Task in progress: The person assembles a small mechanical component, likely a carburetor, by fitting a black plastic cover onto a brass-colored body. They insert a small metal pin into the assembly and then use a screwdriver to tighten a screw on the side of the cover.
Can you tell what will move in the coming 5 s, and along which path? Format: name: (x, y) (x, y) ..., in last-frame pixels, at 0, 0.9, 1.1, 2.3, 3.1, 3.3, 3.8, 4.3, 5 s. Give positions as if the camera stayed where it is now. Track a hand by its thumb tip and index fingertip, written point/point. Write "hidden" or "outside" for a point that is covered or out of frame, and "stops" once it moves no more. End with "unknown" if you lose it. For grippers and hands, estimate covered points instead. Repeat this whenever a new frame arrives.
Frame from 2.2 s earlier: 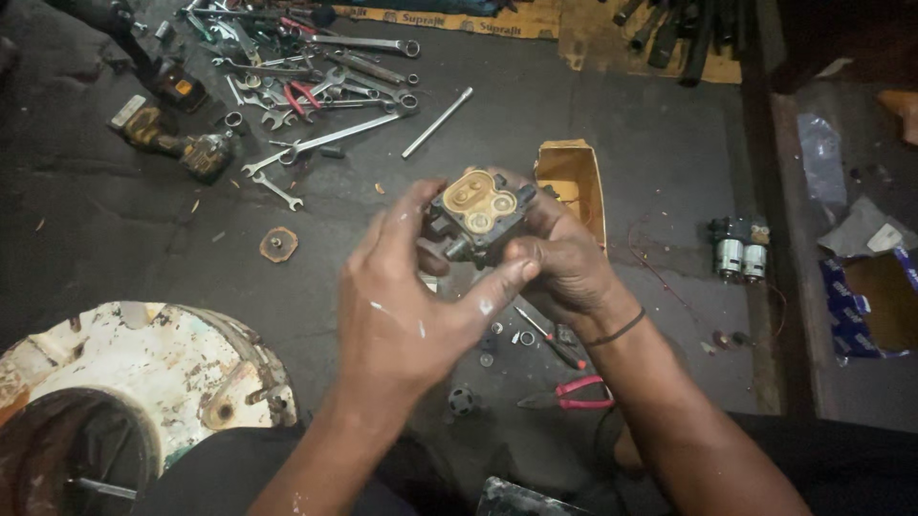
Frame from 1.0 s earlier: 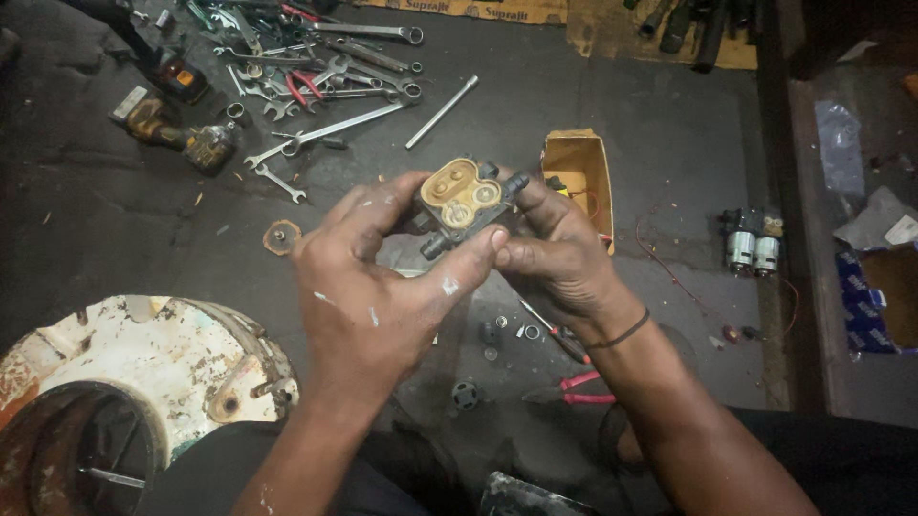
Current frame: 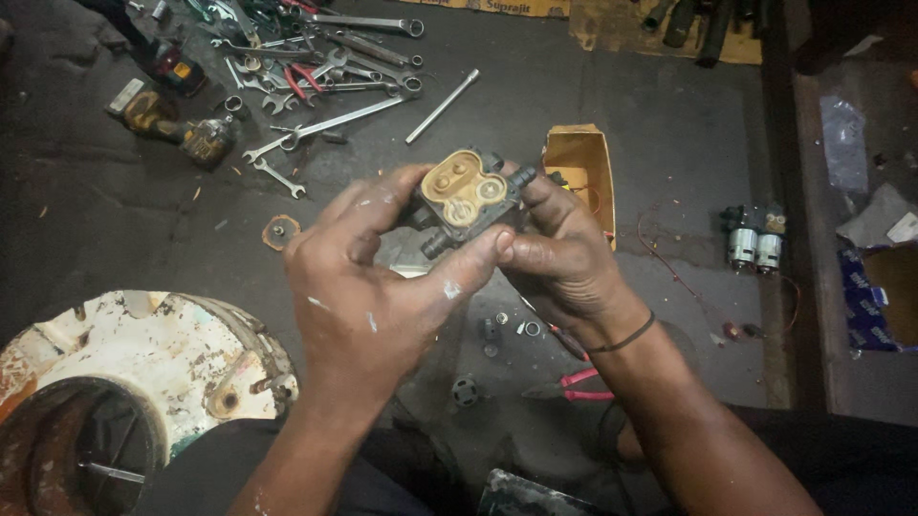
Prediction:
black pump body with brass-colored valve plate: (468, 199) (480, 195) (481, 196) (474, 203) (470, 204) (470, 203) (472, 200) (470, 214) (508, 205)
small black plastic cap: hidden hidden hidden hidden (516, 241) (518, 240) (523, 239) (520, 261) (572, 326)
left hand: (491, 236)/(450, 171) (508, 230)/(461, 158) (504, 233)/(462, 162) (499, 244)/(464, 188) (493, 228)/(465, 180) (493, 230)/(464, 180) (497, 233)/(468, 181) (492, 254)/(462, 196) (536, 242)/(486, 170)
right hand: (502, 245)/(481, 177) (515, 240)/(490, 172) (515, 241)/(486, 176) (510, 256)/(482, 190) (513, 261)/(488, 192) (516, 260)/(488, 192) (520, 260)/(488, 190) (545, 272)/(508, 229) (564, 342)/(566, 323)

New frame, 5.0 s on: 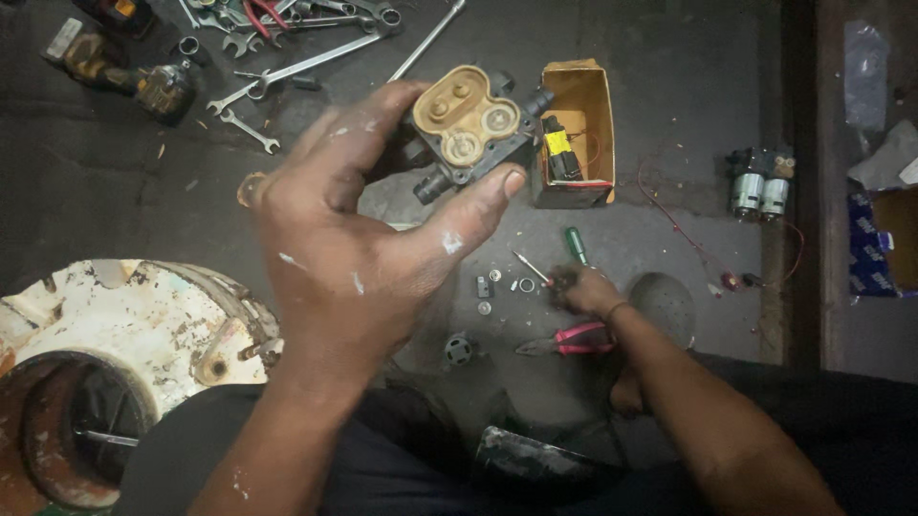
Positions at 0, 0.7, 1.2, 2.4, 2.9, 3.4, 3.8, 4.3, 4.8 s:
black pump body with brass-colored valve plate: (470, 129) (460, 161) (540, 210) (552, 157) (544, 162) (561, 157) (555, 178) (530, 174) (512, 170)
black plastic square cover: hidden (658, 22) (823, 77) outside (710, 33) (711, 53) (654, 103) (608, 95) (595, 66)
small black plastic cap: (562, 280) (548, 342) (548, 342) hidden hidden hidden hidden hidden hidden
left hand: (505, 178)/(442, 82) (517, 225)/(421, 94) (598, 301)/(491, 120) (597, 233)/(504, 80) (589, 237)/(497, 85) (596, 232)/(506, 81) (595, 255)/(508, 94) (581, 242)/(454, 55) (563, 247)/(456, 75)
right hand: (554, 296)/(556, 276) outside outside/(739, 38) outside (745, 161)/outside (712, 160)/outside (689, 209)/(653, 2) (685, 184)/(651, 55) (719, 38)/(646, 23)

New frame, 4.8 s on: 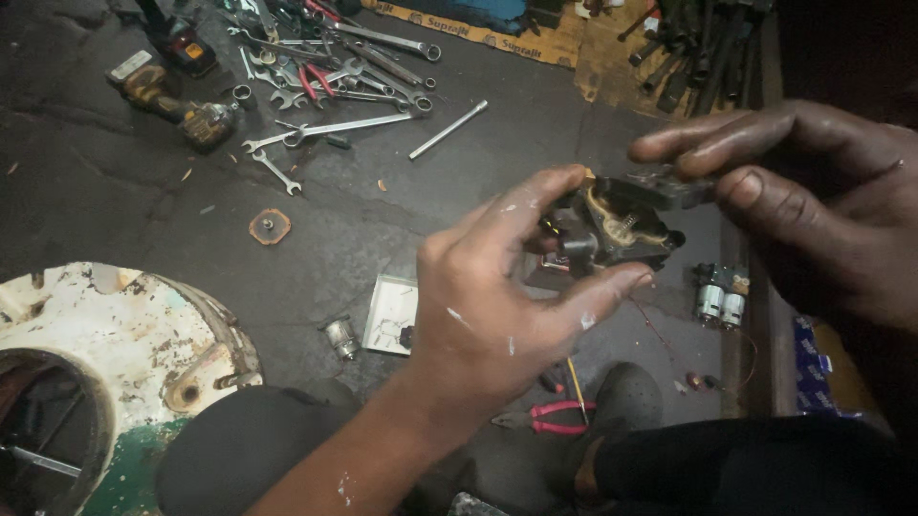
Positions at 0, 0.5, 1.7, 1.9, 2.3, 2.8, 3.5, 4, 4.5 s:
black pump body with brass-colored valve plate: (614, 234) (609, 228) (574, 236) (573, 237) (566, 239) (559, 240) (552, 242) (541, 243) (532, 242)
black plastic square cover: (660, 186) (637, 168) (603, 198) (599, 198) (590, 203) (583, 204) (578, 206) (572, 213) (561, 220)
left hand: (642, 280)/(585, 178) (640, 276)/(569, 176) (613, 273)/(533, 171) (610, 270)/(533, 168) (604, 272)/(530, 174) (596, 269)/(524, 173) (590, 271)/(517, 174) (586, 272)/(511, 172) (580, 274)/(515, 178)
right hand: (729, 186)/(691, 171) (711, 148)/(693, 155) (655, 209)/(669, 199) (650, 208)/(662, 203) (637, 216)/(652, 207) (633, 217)/(648, 208) (626, 220)/(639, 209) (618, 238)/(627, 224) (602, 257)/(598, 233)

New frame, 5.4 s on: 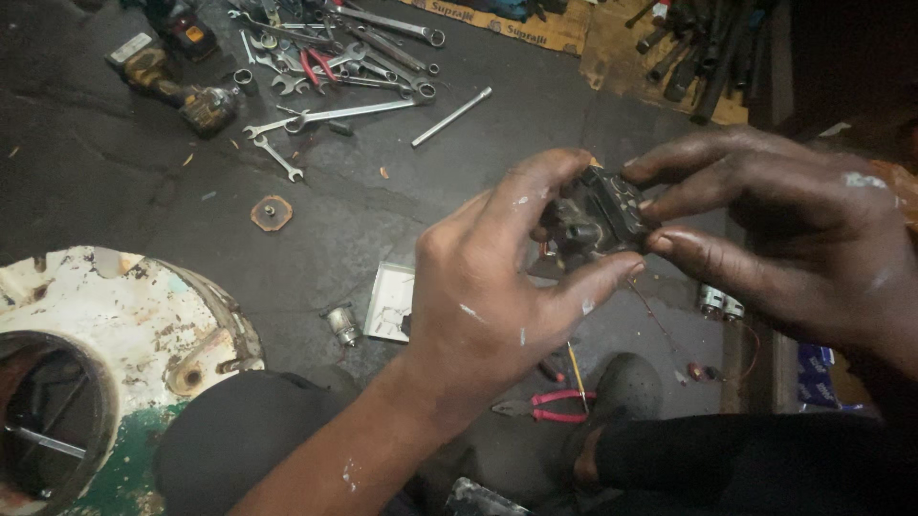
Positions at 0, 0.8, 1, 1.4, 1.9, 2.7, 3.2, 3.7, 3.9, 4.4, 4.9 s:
black pump body with brass-colored valve plate: (584, 229) (602, 216) (613, 222) (636, 236) (643, 246) (626, 230) (628, 230) (624, 228) (618, 229) (626, 227) (617, 225)
black plastic square cover: (615, 206) (605, 177) (608, 179) (641, 194) (645, 206) hidden hidden hidden hidden (624, 187) (627, 178)
left hand: (640, 264)/(586, 165) (621, 237)/(555, 145) (633, 232)/(563, 135) (636, 280)/(635, 146) (639, 286)/(626, 182) (651, 288)/(608, 191) (644, 270)/(610, 209) (630, 284)/(593, 205) (634, 284)/(603, 217) (643, 296)/(608, 168) (592, 255)/(610, 166)
right hand: (663, 252)/(660, 220) (600, 287)/(629, 178) (609, 271)/(645, 182) (632, 270)/(660, 179) (653, 286)/(660, 192) (663, 298)/(652, 183) (648, 311)/(633, 184) (663, 285)/(631, 184) (650, 259)/(632, 195) (648, 283)/(641, 167) (673, 279)/(656, 145)

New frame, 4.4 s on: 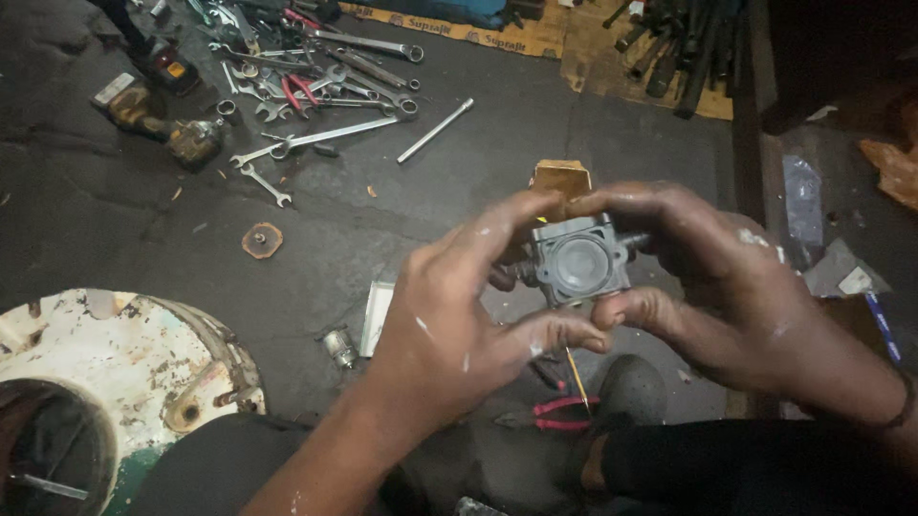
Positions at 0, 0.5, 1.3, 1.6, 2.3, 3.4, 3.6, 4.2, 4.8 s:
black pump body with brass-colored valve plate: (579, 265) (569, 265) (570, 260) (579, 275) (574, 292) (575, 281) (579, 271) (553, 238) (564, 254)
black plastic square cover: (574, 225) (575, 217) (582, 226) (597, 245) (584, 260) (581, 245) (581, 238) hidden hidden
left hand: (598, 338)/(555, 208) (551, 293)/(553, 210) (590, 287)/(553, 235) (608, 312)/(555, 239) (592, 325)/(554, 227) (590, 304)/(551, 215) (573, 296)/(547, 204) (524, 236)/(530, 220) (549, 256)/(533, 209)
right hand: (607, 320)/(592, 202) (623, 323)/(600, 183) (614, 283)/(574, 207) (629, 299)/(576, 234) (612, 348)/(588, 210) (606, 305)/(591, 197) (597, 297)/(593, 193) (603, 281)/(599, 194) (597, 273)/(572, 218)

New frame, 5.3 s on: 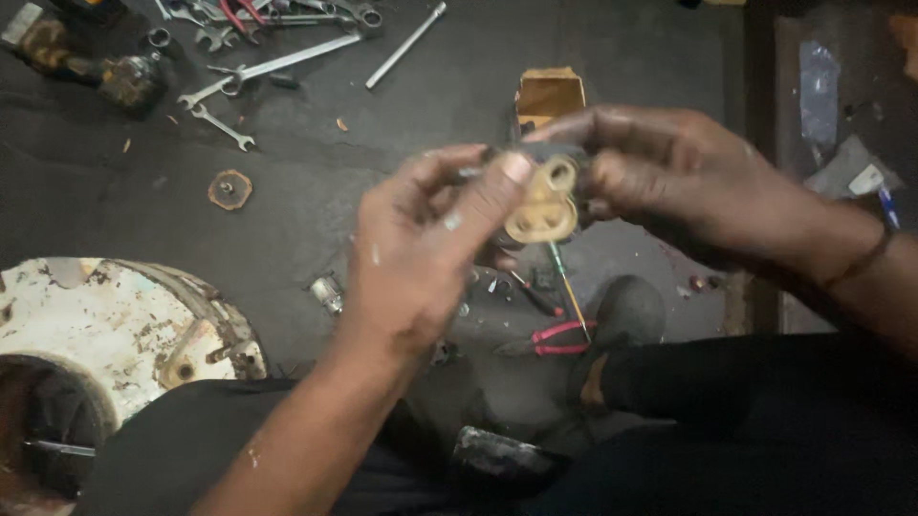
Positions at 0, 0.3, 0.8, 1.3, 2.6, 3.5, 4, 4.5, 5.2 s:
black pump body with brass-colored valve plate: (542, 195) (481, 161) (440, 185) (466, 176) (497, 149) (393, 168) (434, 157) (421, 159) (395, 163)
left hand: (508, 167)/(504, 157) (429, 122)/(471, 143) (382, 143)/(421, 158) (417, 138)/(439, 167) (443, 119)/(487, 115) (325, 135)/(382, 156) (367, 118)/(417, 148) (361, 127)/(402, 148) (326, 131)/(377, 153)
right hand: (589, 175)/(534, 163) (557, 184)/(548, 192) (500, 283)/(511, 277) (503, 283)/(500, 281) unknown

